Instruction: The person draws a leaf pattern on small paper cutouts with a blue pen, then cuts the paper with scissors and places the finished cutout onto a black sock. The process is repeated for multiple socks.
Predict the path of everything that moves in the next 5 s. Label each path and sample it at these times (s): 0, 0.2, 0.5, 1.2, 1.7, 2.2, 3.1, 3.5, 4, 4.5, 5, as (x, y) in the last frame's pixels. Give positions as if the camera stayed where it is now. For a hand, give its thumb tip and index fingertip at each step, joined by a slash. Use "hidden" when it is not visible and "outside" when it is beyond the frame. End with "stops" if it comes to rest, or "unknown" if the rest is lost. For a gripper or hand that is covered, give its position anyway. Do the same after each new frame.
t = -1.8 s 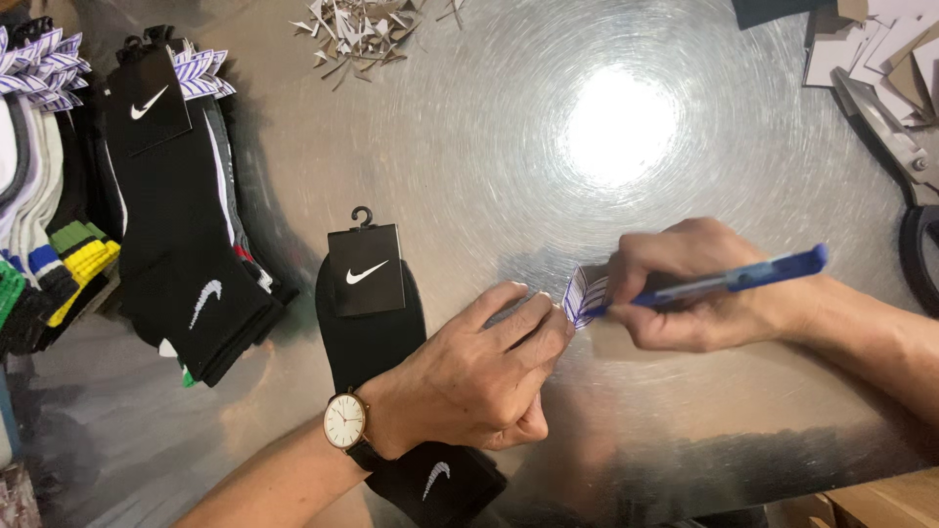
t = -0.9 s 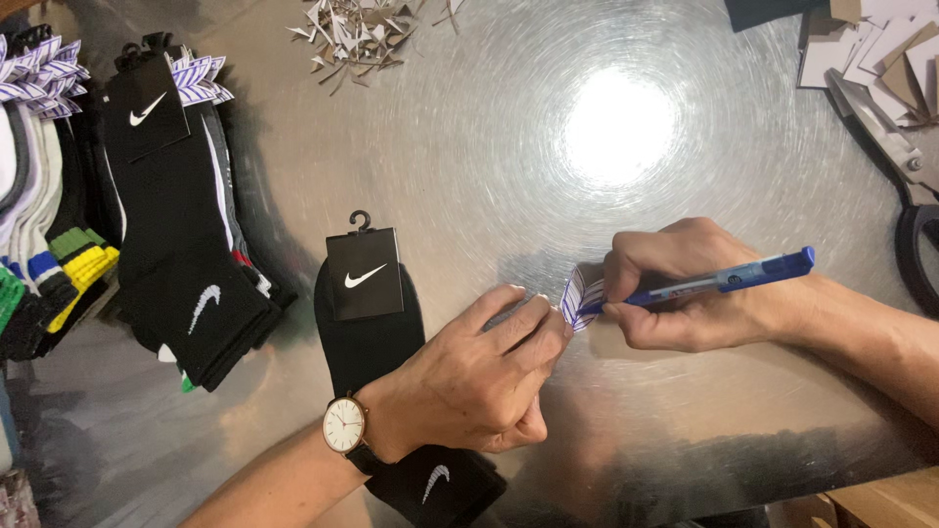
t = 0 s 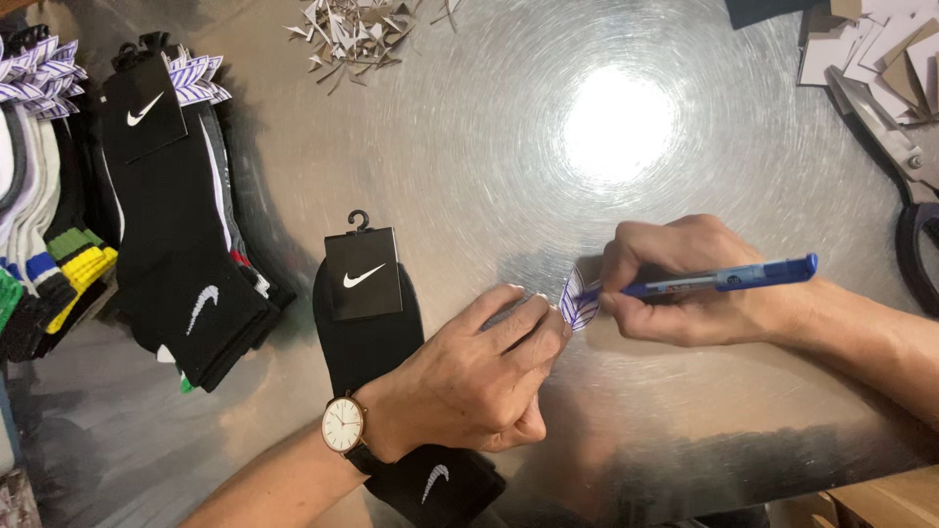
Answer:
blue pen: (698, 282) (708, 262) (700, 272) (697, 269) (691, 267) (695, 270) (699, 264) (701, 263) (698, 260) (703, 265) (711, 262)
left hand: (532, 396)/(519, 367) (530, 395)/(522, 364) (533, 395)/(522, 364) (531, 396)/(523, 360) (528, 396)/(522, 359) (529, 395)/(520, 365) (530, 397)/(530, 352) (529, 396)/(530, 354) (530, 399)/(532, 351) (535, 399)/(528, 360) (527, 397)/(526, 359)
right hand: (614, 313)/(630, 302) (621, 297)/(637, 294) (619, 308)/(636, 298) (611, 300)/(625, 290) (606, 298)/(621, 284) (613, 302)/(631, 294) (608, 296)/(626, 286) (611, 297)/(632, 288) (608, 294)/(628, 284) (616, 297)/(635, 289) (619, 292)/(639, 287)

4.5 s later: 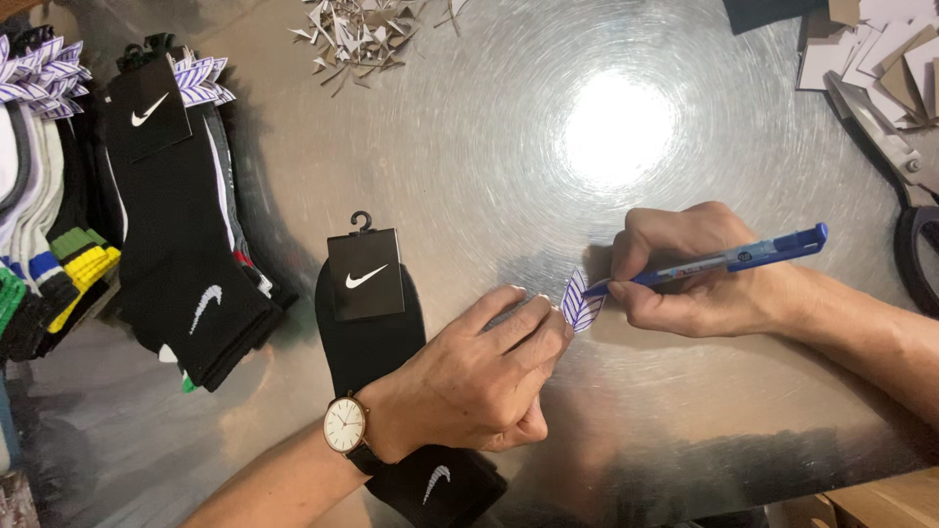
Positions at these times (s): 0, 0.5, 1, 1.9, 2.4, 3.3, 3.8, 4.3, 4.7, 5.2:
blue pen: (706, 264) (714, 260) (694, 272) (690, 273) (690, 270) (696, 287) (693, 290) (688, 277) (690, 277) (692, 291)
left hand: (537, 398)/(531, 358) (529, 395)/(529, 358) (523, 392)/(562, 332) (520, 394)/(561, 336) (517, 393)/(559, 337) (524, 390)/(540, 342) (525, 391)/(542, 340) (520, 390)/(535, 348) stops
right hand: (619, 296)/(637, 288) (622, 291)/(642, 285) (608, 297)/(625, 286) (600, 304)/(621, 291) (601, 302)/(623, 290) (613, 316)/(634, 308) (611, 323)/(636, 314) (602, 309)/(623, 296) (603, 306)/(621, 294) (611, 325)/(633, 315)

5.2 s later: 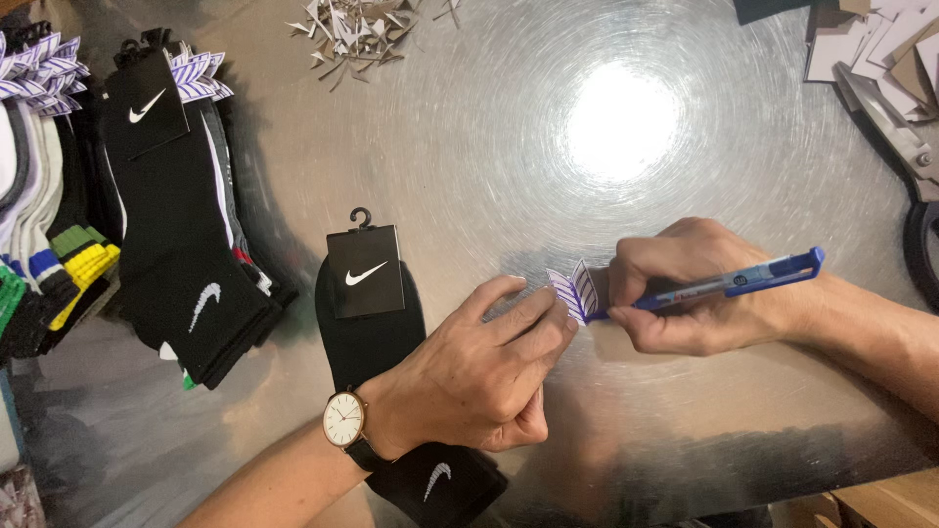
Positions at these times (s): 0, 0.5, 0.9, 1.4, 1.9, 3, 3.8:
blue pen: (704, 289) (704, 289) (708, 273) (711, 259) (703, 265) (690, 268) (690, 273)
left hand: (531, 391)/(540, 348) (527, 389)/(529, 357) (527, 388)/(528, 362) (538, 397)/(567, 328) (532, 399)/(551, 344) (535, 400)/(540, 352) (535, 401)/(540, 353)
right hand: (621, 323)/(643, 313) (621, 329)/(646, 318) (612, 301)/(633, 285) (616, 290)/(635, 281) (615, 297)/(634, 287) (599, 294)/(618, 276) (600, 299)/(620, 283)

